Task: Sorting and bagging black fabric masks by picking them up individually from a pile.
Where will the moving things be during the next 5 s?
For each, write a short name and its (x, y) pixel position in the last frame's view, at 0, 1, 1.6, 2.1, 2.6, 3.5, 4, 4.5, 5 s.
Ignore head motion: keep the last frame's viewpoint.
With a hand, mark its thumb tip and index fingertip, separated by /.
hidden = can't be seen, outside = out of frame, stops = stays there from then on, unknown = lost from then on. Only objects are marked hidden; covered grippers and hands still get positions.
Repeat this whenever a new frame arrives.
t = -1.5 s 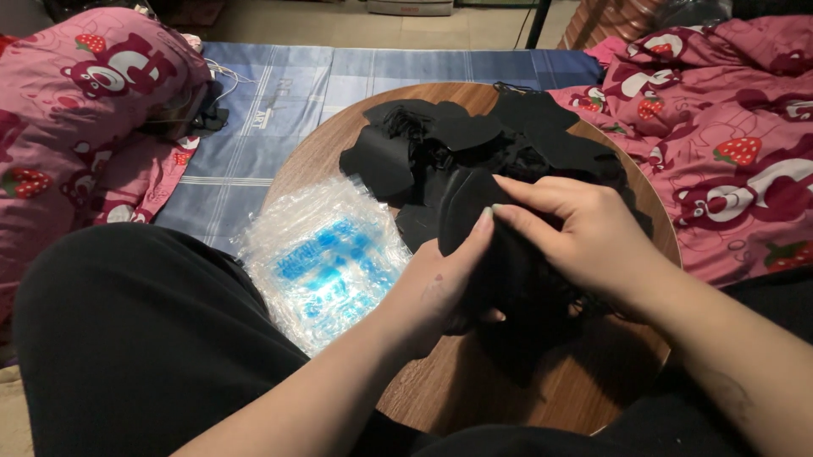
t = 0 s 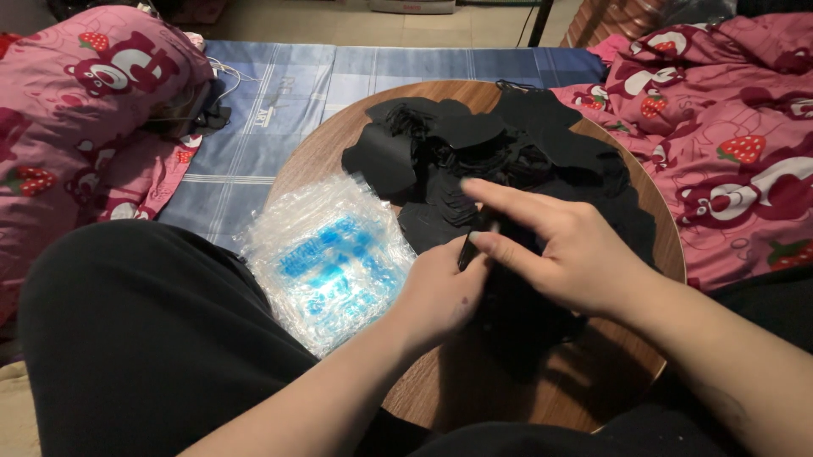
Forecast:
stack of black fabric masks: (498, 269) (448, 226) (448, 226) (448, 230) (446, 227) (443, 223) (443, 223) (443, 221) (437, 211)
black fabric mask: hidden (559, 225) (558, 239) (578, 173) (569, 203) (567, 201) (565, 205) (563, 206) (560, 211)
left hand: (489, 244)/(488, 272) (419, 175)/(434, 217) (423, 183)/(451, 225) (422, 189)/(455, 231) (420, 186)/(449, 221) (419, 185)/(449, 222) (416, 182)/(448, 223) (418, 182)/(443, 211) (407, 177)/(443, 217)
right hand: (488, 246)/(474, 185) (535, 265)/(556, 217) (574, 225)/(569, 213) (620, 143)/(619, 136) (592, 169)/(602, 138) (590, 172)/(603, 157) (597, 171)/(605, 165) (585, 185)/(607, 171) (582, 184)/(600, 186)

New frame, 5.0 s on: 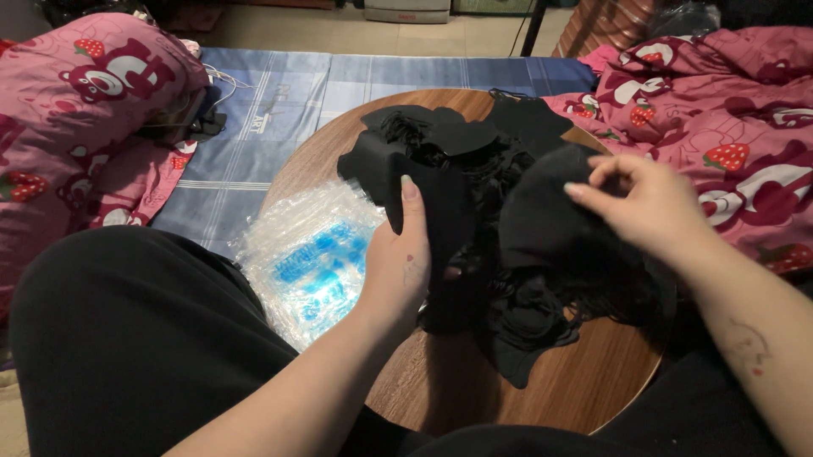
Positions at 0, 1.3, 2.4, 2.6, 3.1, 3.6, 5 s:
stack of black fabric masks: (436, 216) (484, 251) (457, 232) (457, 232) (448, 229) (447, 236) (493, 252)
black fabric mask: (556, 216) (499, 251) hidden hidden hidden hidden hidden
black fabric mask: hidden hidden hidden (550, 224) (563, 212) (506, 221) (502, 252)
left hand: (407, 182)/(441, 221) (484, 226)/(503, 269) (441, 178)/(448, 227) (435, 181)/(444, 224) (423, 187)/(446, 225) (435, 194)/(477, 226) (483, 233)/(488, 267)
right hand: (578, 190)/(596, 191) (507, 227)/(493, 205) (524, 221)/(531, 182) (538, 227)/(571, 183) (579, 182)/(580, 180) (534, 192)/(530, 175) (497, 219)/(494, 185)

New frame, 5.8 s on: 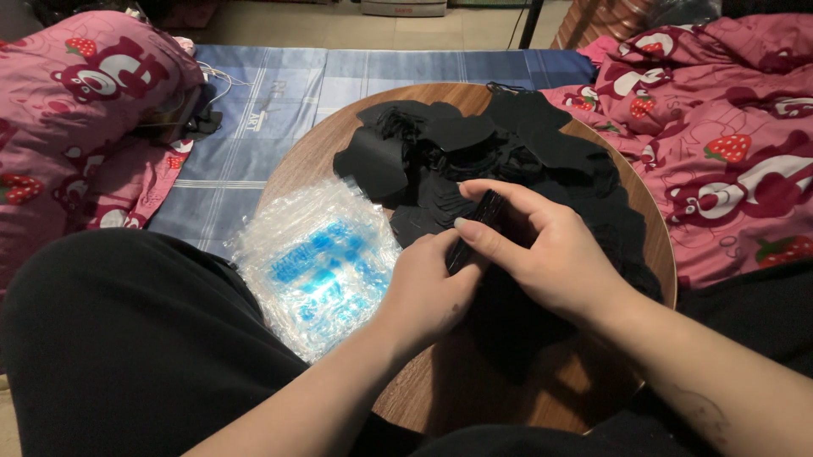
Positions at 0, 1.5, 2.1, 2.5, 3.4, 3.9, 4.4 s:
stack of black fabric masks: (493, 251) (493, 252) (445, 229) (422, 219) (425, 223) (441, 241) (476, 251)
black fabric mask: hidden hidden hidden (551, 229) (563, 254) (523, 196) (495, 245)
left hand: (474, 263)/(473, 260) (478, 259)/(475, 261) (406, 186)/(445, 238) (388, 176)/(422, 224) (389, 179)/(417, 226) (419, 193)/(470, 231) (452, 202)/(497, 259)
right hand: (469, 234)/(463, 198) (468, 239)/(461, 198) (522, 219)/(525, 197) (525, 261)/(539, 208) (551, 239)/(546, 232) (558, 170)/(556, 148) (507, 218)/(498, 186)

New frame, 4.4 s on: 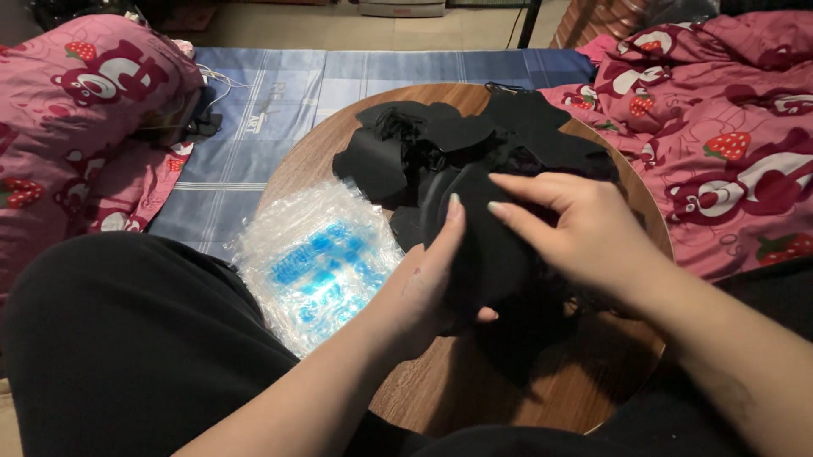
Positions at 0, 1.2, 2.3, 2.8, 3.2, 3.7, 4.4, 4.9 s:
stack of black fabric masks: (476, 248) (497, 265) (447, 230) (446, 229) (445, 230) (440, 228) (471, 249) (489, 252)
black fabric mask: hidden hidden (554, 226) (557, 236) (562, 247) (563, 174) (497, 241) (498, 252)
left hand: (452, 198)/(497, 256) (492, 262)/(491, 288) (421, 176)/(430, 223) (424, 177)/(433, 215) (425, 177)/(429, 217) (411, 189)/(454, 223) (464, 207)/(500, 251) (486, 229)/(505, 256)
right hand: (507, 215)/(498, 183) (474, 252)/(458, 206) (529, 256)/(546, 205) (550, 247)/(543, 220) (555, 242)/(548, 226) (597, 143)/(581, 141) (506, 207)/(499, 183) (499, 215)/(486, 193)

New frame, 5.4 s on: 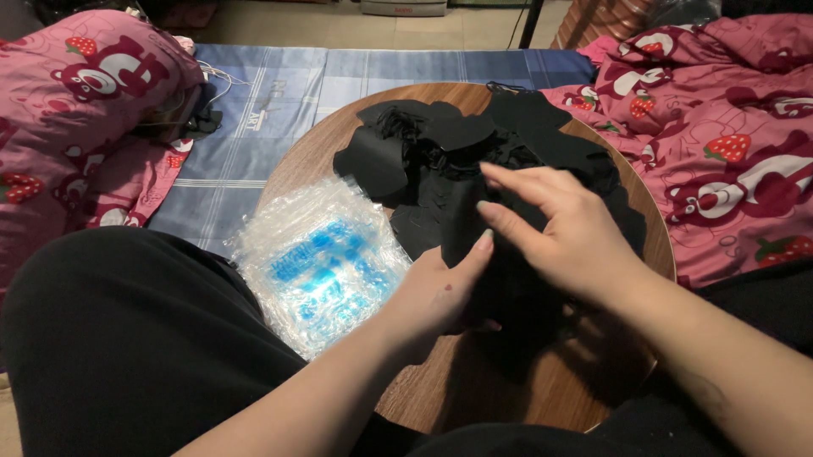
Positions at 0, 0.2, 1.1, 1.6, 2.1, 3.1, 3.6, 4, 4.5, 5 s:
stack of black fabric masks: (489, 251) (497, 270) (497, 258) (521, 234) (520, 238) (490, 248) (489, 248) (487, 255) (465, 275) (483, 282)
clear plastic bag with blue print: (320, 259) (320, 259) (320, 259) (320, 259) (336, 260) (354, 215) (362, 229) (368, 223) (447, 227) (476, 237)
left hand: (486, 234)/(494, 267) (487, 257)/(490, 280) (486, 228)/(487, 276) (426, 237)/(388, 240) (307, 249)/(299, 246) (312, 178)/(289, 180) (372, 218)/(360, 208) (338, 181)/(351, 208) (434, 194)/(442, 209) (452, 225)/(467, 233)
right hand: (492, 220)/(484, 176) (469, 250)/(451, 199) (528, 256)/(507, 214) (534, 201)/(532, 214) (531, 210)/(526, 219) (505, 217)/(510, 234) (501, 223)/(503, 236) (494, 232)/(496, 244) (489, 259)/(469, 253) (497, 265)/(471, 245)

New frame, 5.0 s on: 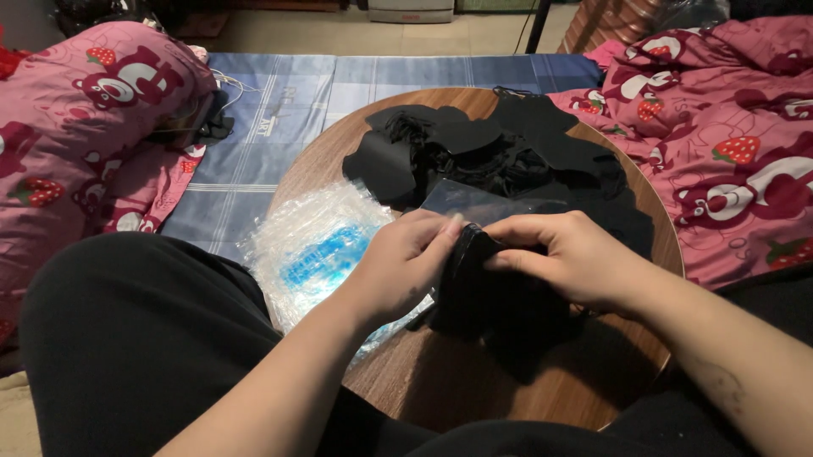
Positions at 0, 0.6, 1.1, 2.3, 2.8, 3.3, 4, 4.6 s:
stack of black fabric masks: (485, 282) (507, 266) (498, 244) (510, 263) (500, 257) (490, 239) (516, 201) (485, 226)
clear plastic bag with blue print: (476, 235) (455, 218) (462, 197) (527, 239) (524, 247) (507, 226) (510, 178) (458, 215)
left hand: (454, 225)/(470, 232) (477, 228)/(500, 193) (519, 281)/(535, 240) (477, 231)/(486, 212) (448, 205)/(445, 239) (442, 189)/(443, 225) (451, 206)/(473, 227) (434, 204)/(464, 221)
right hand: (500, 264)/(474, 245) (522, 216)/(508, 215) (530, 206)/(519, 210) (506, 219)/(505, 214) (499, 235)/(500, 221) (531, 191)/(526, 223) (573, 154)/(552, 156) (527, 202)/(539, 226)

